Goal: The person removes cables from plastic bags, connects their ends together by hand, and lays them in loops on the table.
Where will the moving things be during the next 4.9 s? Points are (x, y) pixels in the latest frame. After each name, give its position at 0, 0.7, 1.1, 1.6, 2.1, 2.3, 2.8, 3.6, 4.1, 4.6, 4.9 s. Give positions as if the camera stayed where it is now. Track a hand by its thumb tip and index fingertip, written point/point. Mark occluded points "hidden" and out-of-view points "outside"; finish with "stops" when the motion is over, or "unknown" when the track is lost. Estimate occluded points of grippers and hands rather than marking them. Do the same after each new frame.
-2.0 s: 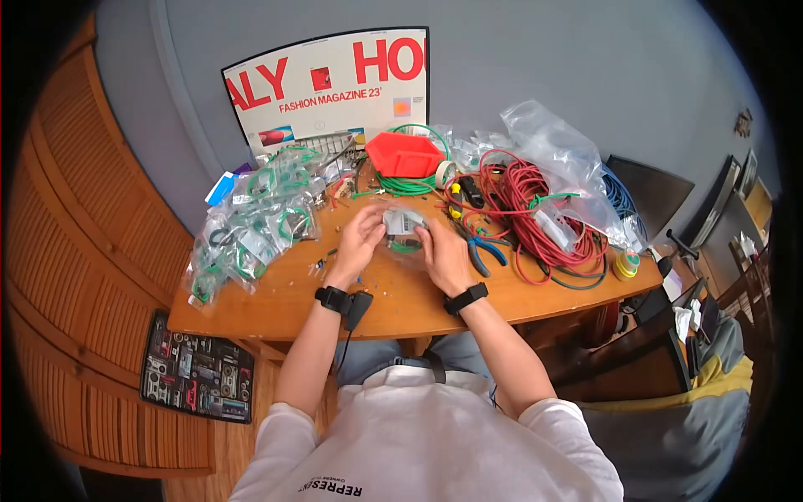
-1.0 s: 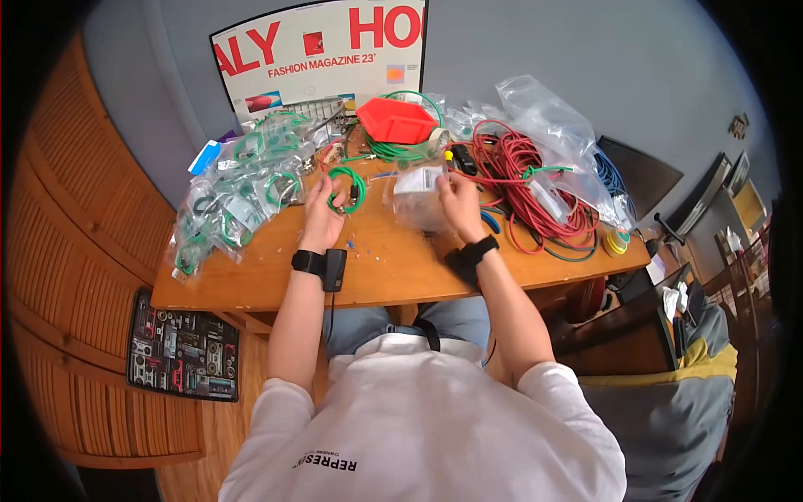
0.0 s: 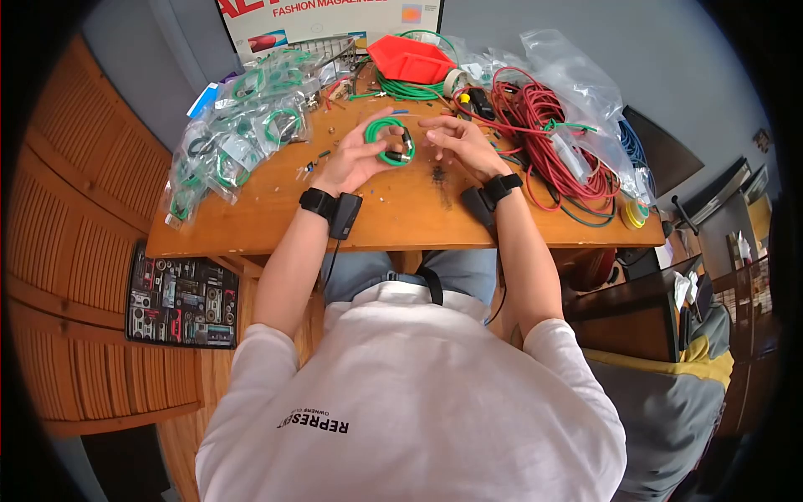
short green cable with metal connectors: (390, 142) (401, 145) (407, 144) (411, 141) (415, 139) (416, 137) (425, 148) (398, 127) (409, 120) (402, 131) (395, 123)
left hand: (381, 141)/(391, 111) (395, 158)/(406, 117) (389, 148)/(396, 121) (394, 149)/(395, 120) (395, 146)/(396, 119) (389, 138)/(390, 117) (374, 128)/(379, 127) (352, 121)/(363, 119) (366, 135)/(379, 112) (356, 132)/(370, 100) (359, 129)/(362, 101)
right hand: (429, 134)/(423, 127) (430, 136)/(430, 151) (426, 155)/(427, 145) (422, 163)/(421, 136) (433, 146)/(428, 135) (435, 138)/(432, 134) (455, 123)/(449, 129) (442, 141)/(428, 129) (449, 135)/(432, 121) (447, 140)/(432, 119) (450, 133)/(440, 107)

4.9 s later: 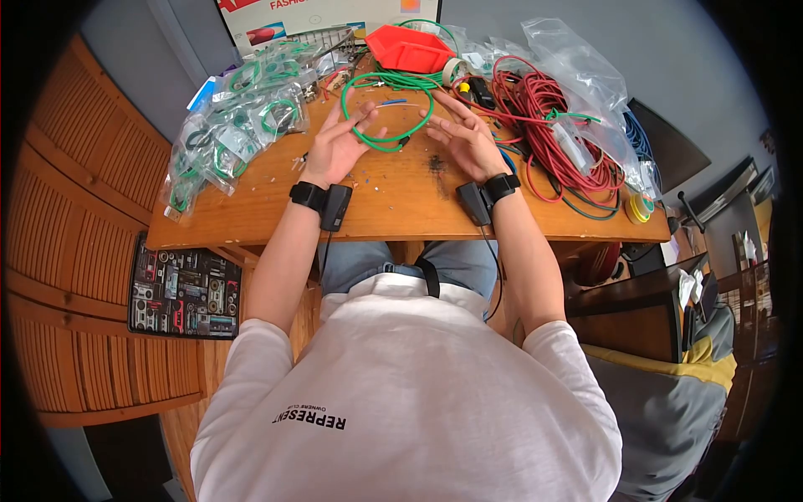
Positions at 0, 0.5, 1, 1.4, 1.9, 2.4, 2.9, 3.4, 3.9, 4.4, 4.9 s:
short green cable with metal connectors: (388, 112) (394, 110) (382, 125) (379, 123) (379, 122) (375, 124) (378, 126) (380, 126) (383, 126) (388, 135) (389, 135)
left hand: (351, 118)/(355, 90) (352, 121)/(352, 104) (357, 125)/(353, 111) (382, 148)/(384, 129) (385, 154)/(392, 138) (372, 147)/(382, 135) (372, 144)/(382, 137) (367, 148)/(382, 139) (357, 156)/(382, 140) stops
right hand: (444, 121)/(435, 95) (455, 114)/(456, 93) (449, 116)/(438, 101) (453, 115)/(440, 102) (454, 117)/(440, 104) (445, 120)/(432, 112) (440, 123)/(423, 117) (443, 121)/(422, 116) (447, 119)/(427, 113) (450, 117)/(435, 108) (447, 122)/(435, 116)

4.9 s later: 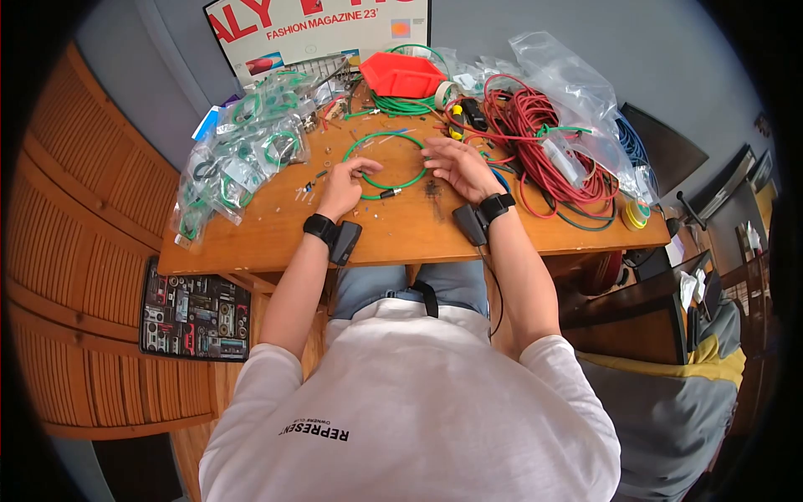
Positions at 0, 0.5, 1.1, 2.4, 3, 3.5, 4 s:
short green cable with metal connectors: (385, 163) (384, 163) (388, 163) (393, 149) stops
left hand: (352, 185)/(378, 169) (353, 184)/(378, 170) (358, 178)/(371, 164) (406, 189)/(406, 173) (342, 180)/(348, 172) (347, 191)/(351, 183) (387, 189)/(378, 172)
right hand: (439, 148)/(428, 143) (441, 148)/(430, 143) (437, 156)/(428, 152) (430, 150)/(424, 158) (434, 152)/(431, 146) (430, 166)/(429, 157) (437, 158)/(436, 146)

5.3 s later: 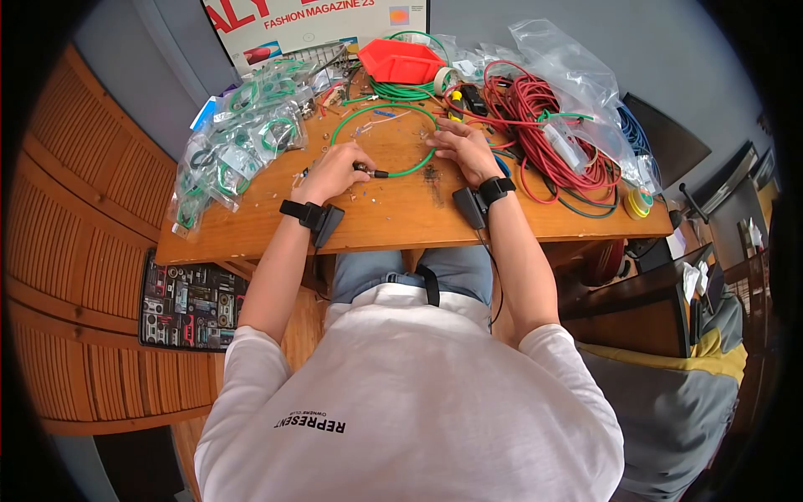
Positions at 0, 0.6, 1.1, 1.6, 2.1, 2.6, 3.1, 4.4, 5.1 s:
short green cable with metal connectors: (277, 133) (277, 133) (277, 133) (277, 133) (277, 133) (286, 137) (329, 103) (413, 136) (317, 120)
clear plastic bag with white label: (279, 131) (279, 131) (279, 131) (279, 131) (279, 131) (286, 135) (328, 100) (404, 146) (418, 115)
left hand: (367, 179)/(371, 167) (364, 176)/(368, 163) (304, 145)/(305, 130) (260, 143)/(258, 123) (263, 141)/(258, 119) (269, 141)/(262, 132) (310, 99)/(297, 95) (397, 138)/(391, 134) (313, 106)/(323, 108)
right hand: (438, 133)/(438, 123) (442, 131)/(440, 120) (448, 125)/(444, 119) (447, 125)/(443, 120) (446, 127)/(440, 122) (444, 128)/(437, 125) (438, 126)/(432, 123) (435, 127)/(436, 131) (458, 115)/(454, 109)

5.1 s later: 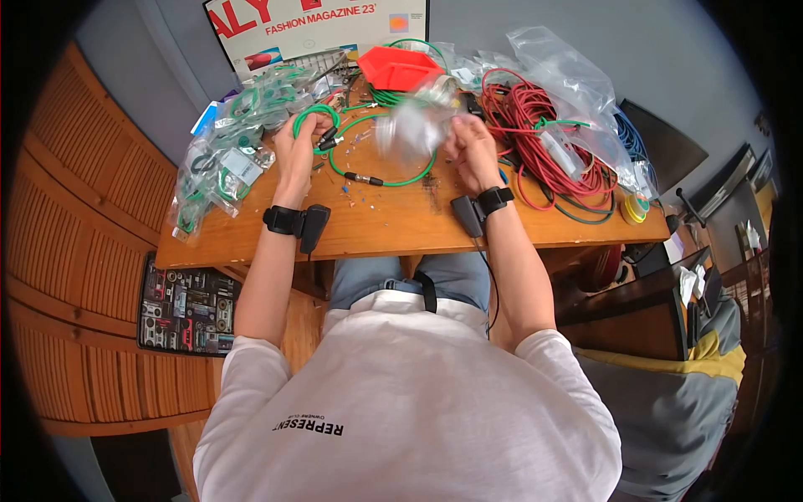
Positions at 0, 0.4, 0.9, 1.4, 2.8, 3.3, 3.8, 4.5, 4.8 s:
short green cable with metal connectors: (317, 128) (331, 141) (397, 145) (427, 131) (436, 117) (426, 119) (422, 122) (407, 135) (416, 126)
clear plastic bag with white label: (417, 123) (379, 40) (379, 40) (380, 37) (527, 86) stops
left hand: (314, 114)/(324, 116) (328, 125)/(335, 130) (394, 134)/(399, 131) (386, 61)/(381, 59) (418, 129)/(416, 105) (411, 132)/(404, 107) (406, 140)/(396, 109) (413, 139)/(403, 120) (404, 127)/(405, 115)
right hand: (455, 123)/(452, 117) (450, 121)/(443, 110) (429, 141)/(417, 134) (441, 127)/(431, 130) (453, 119)/(444, 125) (436, 134)/(431, 125) (434, 137)/(428, 131) (425, 149)/(421, 143) (436, 136)/(431, 132)

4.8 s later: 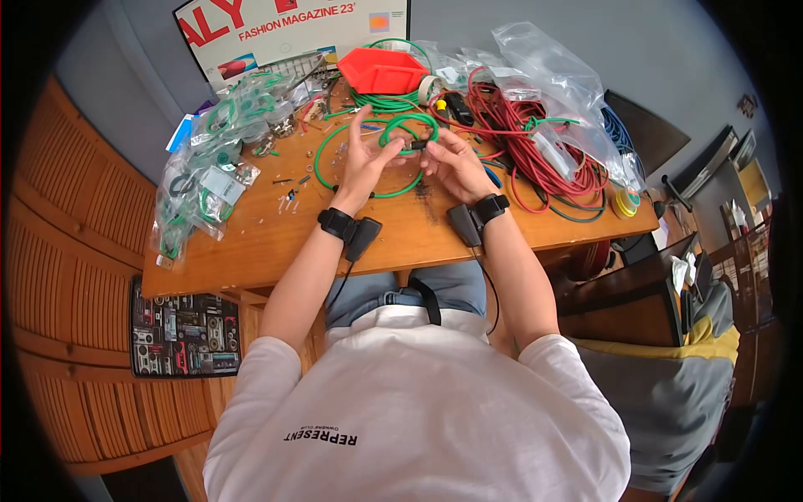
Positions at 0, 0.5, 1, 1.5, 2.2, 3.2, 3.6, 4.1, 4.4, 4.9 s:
short green cable with metal connectors: (409, 134) (412, 133) (414, 138) (401, 142) (385, 137) (371, 144) (371, 149) (370, 151) (359, 160) (359, 160)
left hand: (399, 138)/(398, 124) (386, 133)/(400, 138) (389, 140)/(392, 138) (389, 137)/(386, 133) (334, 118)/(342, 120) (310, 147)/(305, 132) (320, 157)/(318, 137) (327, 156)/(325, 134) (307, 145)/(295, 130) (230, 167)/(199, 189)
right hand: (432, 146)/(426, 141) (445, 131)/(431, 136) (431, 142)/(421, 132) (428, 148)/(425, 136) (450, 134)/(452, 129) (441, 144)/(438, 132) (435, 148)/(427, 137) (434, 147)/(425, 138) (438, 142)/(427, 135) (442, 138)/(432, 133)

